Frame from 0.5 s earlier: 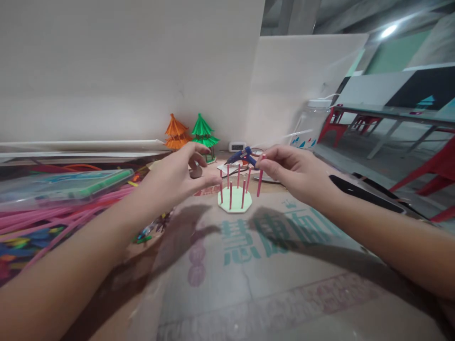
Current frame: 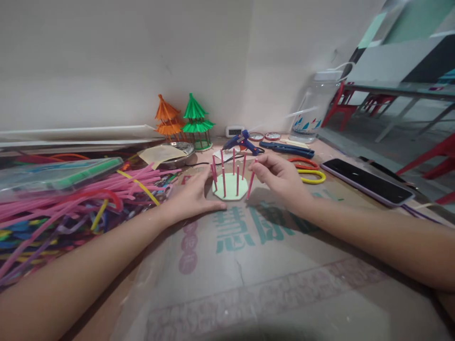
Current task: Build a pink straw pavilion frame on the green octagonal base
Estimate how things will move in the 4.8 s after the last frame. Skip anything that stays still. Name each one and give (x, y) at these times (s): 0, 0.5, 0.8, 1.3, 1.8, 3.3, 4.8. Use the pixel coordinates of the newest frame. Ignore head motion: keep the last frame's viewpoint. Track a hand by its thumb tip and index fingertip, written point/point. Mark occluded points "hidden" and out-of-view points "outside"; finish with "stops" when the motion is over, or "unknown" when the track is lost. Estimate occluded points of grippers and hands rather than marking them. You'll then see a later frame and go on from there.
short pink straw: (252, 180) (254, 181) (249, 183) (246, 191) (245, 195) (247, 194) (251, 179)
green octagonal base with pink straw posts: (230, 188) (231, 189) (232, 195) (232, 197) (232, 197) (232, 198) (232, 194)
left hand: (229, 207)/(227, 168) (228, 203)/(229, 171) (225, 209)/(229, 174) (223, 211)/(227, 174) (223, 211)/(229, 174) (222, 210)/(229, 176) (214, 200)/(221, 174)
right hand: (248, 165)/(254, 174) (250, 163)/(254, 172) (249, 173)/(253, 177) (248, 182)/(251, 188) (247, 183)/(249, 188) (244, 184)/(248, 188) (256, 162)/(255, 175)

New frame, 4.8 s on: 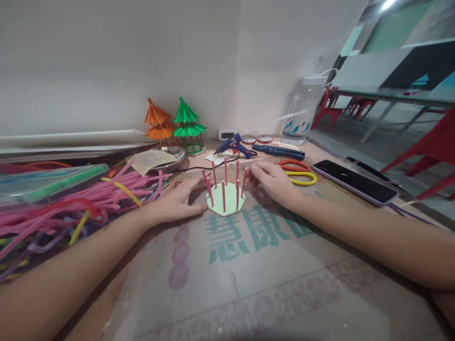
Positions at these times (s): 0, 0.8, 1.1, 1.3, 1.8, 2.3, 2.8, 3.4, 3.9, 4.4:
short pink straw: (243, 184) (230, 187) (230, 187) (230, 187) (225, 189) stops
green octagonal base with pink straw posts: (225, 198) (219, 193) (215, 194) stops
left hand: (207, 205)/(214, 178) (199, 186)/(199, 164) (182, 164)/(187, 164) (199, 174)/(205, 174) (214, 177)/(210, 180) (216, 174)/(210, 179) (210, 175)/(213, 177) (205, 176)/(212, 179) (190, 163)/(202, 160) (176, 172)/(183, 162)
right hand: (248, 165)/(248, 178) (243, 177)/(243, 189) (241, 183)/(240, 195) (236, 186)/(235, 196) (225, 182)/(223, 189) (223, 184)/(221, 188) (227, 183)/(223, 184) (230, 188)/(218, 173) (238, 182)/(233, 173) (232, 190)/(234, 191)

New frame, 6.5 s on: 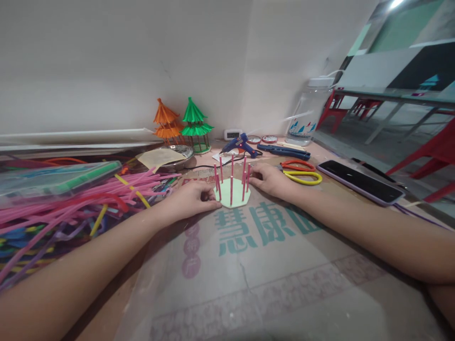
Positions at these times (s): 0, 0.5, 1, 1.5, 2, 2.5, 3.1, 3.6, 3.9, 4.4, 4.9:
short pink straw: (244, 188) (244, 185) (244, 185) (244, 185) (244, 185) (244, 185) (244, 184) (243, 186) (244, 185) (237, 193) (220, 203)
green octagonal base with pink straw posts: (232, 192) (233, 191) (233, 191) (233, 191) (233, 191) (233, 191) (233, 191) (232, 193) (231, 192) (234, 185) (240, 186)
left hand: (222, 204)/(209, 205) (214, 175)/(219, 169) (217, 185)/(238, 179) (217, 185)/(238, 179) (215, 184)/(235, 174) (217, 187)/(235, 175) (216, 183)/(231, 172) (221, 200)/(218, 165) (227, 204)/(221, 174) (227, 199)/(222, 174) (227, 201)/(229, 183)
right hand: (247, 179)/(245, 179) (257, 180)/(244, 166) (257, 186)/(238, 170) (257, 186)/(239, 172) (256, 185)/(240, 171) (255, 185)/(241, 172) (256, 184)/(242, 169) (256, 172)/(256, 162) (251, 179)/(248, 165) (246, 179)/(246, 156) (250, 165)/(242, 165)

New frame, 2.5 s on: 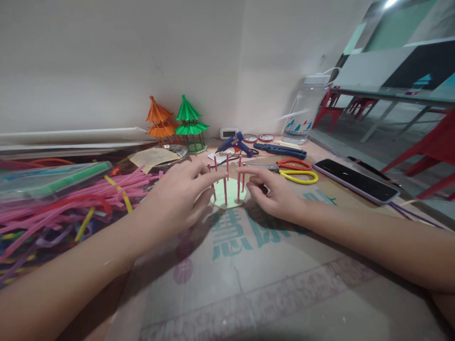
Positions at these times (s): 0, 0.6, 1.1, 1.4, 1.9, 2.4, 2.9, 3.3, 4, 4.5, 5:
short pink straw: (239, 186) (239, 185) (238, 187) (239, 186) (231, 194) (215, 204) (243, 239) (238, 233) (249, 203) (252, 221) (246, 219)
green octagonal base with pink straw posts: (227, 192) (227, 192) (227, 194) (226, 192) (228, 186) (234, 187) (240, 196) (233, 195) (231, 192) (229, 197) (229, 195)
left hand: (211, 188)/(229, 176) (209, 184)/(224, 172) (216, 201)/(212, 165) (222, 205)/(216, 174) (222, 200)/(216, 174) (222, 203)/(224, 183) (221, 200)/(217, 171) (221, 200)/(218, 174) (216, 201)/(218, 175) (217, 197)/(218, 185) (215, 197)/(218, 187)
right hand: (251, 185)/(235, 172) (251, 184)/(237, 169) (252, 172)/(252, 161) (246, 180)/(244, 165) (241, 179)/(241, 156) (246, 164)/(237, 165) (242, 192)/(228, 173) (239, 189)/(232, 188) (237, 180)/(232, 181) (260, 193)/(255, 189) (248, 215)/(244, 217)

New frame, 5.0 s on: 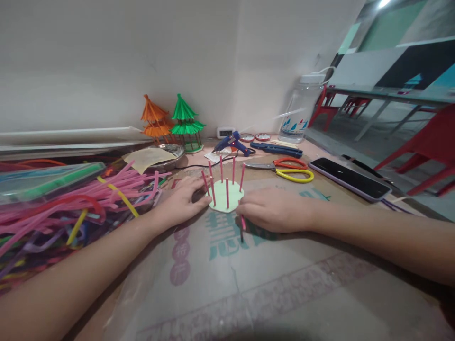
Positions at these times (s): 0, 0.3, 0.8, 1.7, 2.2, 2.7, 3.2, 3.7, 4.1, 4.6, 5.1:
short pink straw: (242, 219) (249, 189) (282, 147) (250, 178) (243, 201) (243, 203) (244, 204) (245, 205) (242, 203) (249, 203) (244, 208)
left hand: (212, 197)/(215, 187) (213, 198)/(214, 192) (210, 192)/(209, 187) (222, 218)/(231, 204) (217, 221)/(226, 213) (221, 219)/(225, 216) (218, 219)/(223, 217) (219, 218)/(225, 214) (217, 220)/(223, 212) (218, 219)/(223, 215) (220, 219)/(224, 217)
right hand: (244, 214)/(241, 216) (247, 189)/(249, 195) (279, 139)/(280, 155) (244, 177)/(252, 186) (242, 200)/(249, 207) (243, 207)/(247, 208) (246, 207)/(249, 209) (245, 209)/(249, 211) (244, 207)/(247, 209) (250, 207)/(257, 212) (247, 213)/(248, 212)

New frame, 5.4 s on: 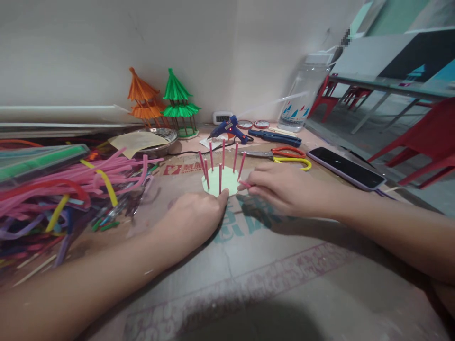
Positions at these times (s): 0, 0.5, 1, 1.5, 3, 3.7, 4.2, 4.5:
short pink straw: (245, 186) (258, 168) (249, 181) (237, 197) (216, 160) (241, 189) (220, 172) (212, 155)
left hand: (211, 205)/(220, 197) (229, 191)/(238, 198) (228, 198)/(247, 195) (228, 191)/(237, 193) (213, 166)/(218, 166) (226, 187)/(230, 189) (217, 174)/(217, 180) (207, 157)/(211, 165)
right hand: (247, 188)/(254, 196) (250, 160)/(255, 171) (244, 165)/(246, 186) (234, 177)/(233, 184) (258, 150)/(256, 147) (249, 196)/(255, 203) (247, 180)/(280, 199) (261, 198)/(260, 203)

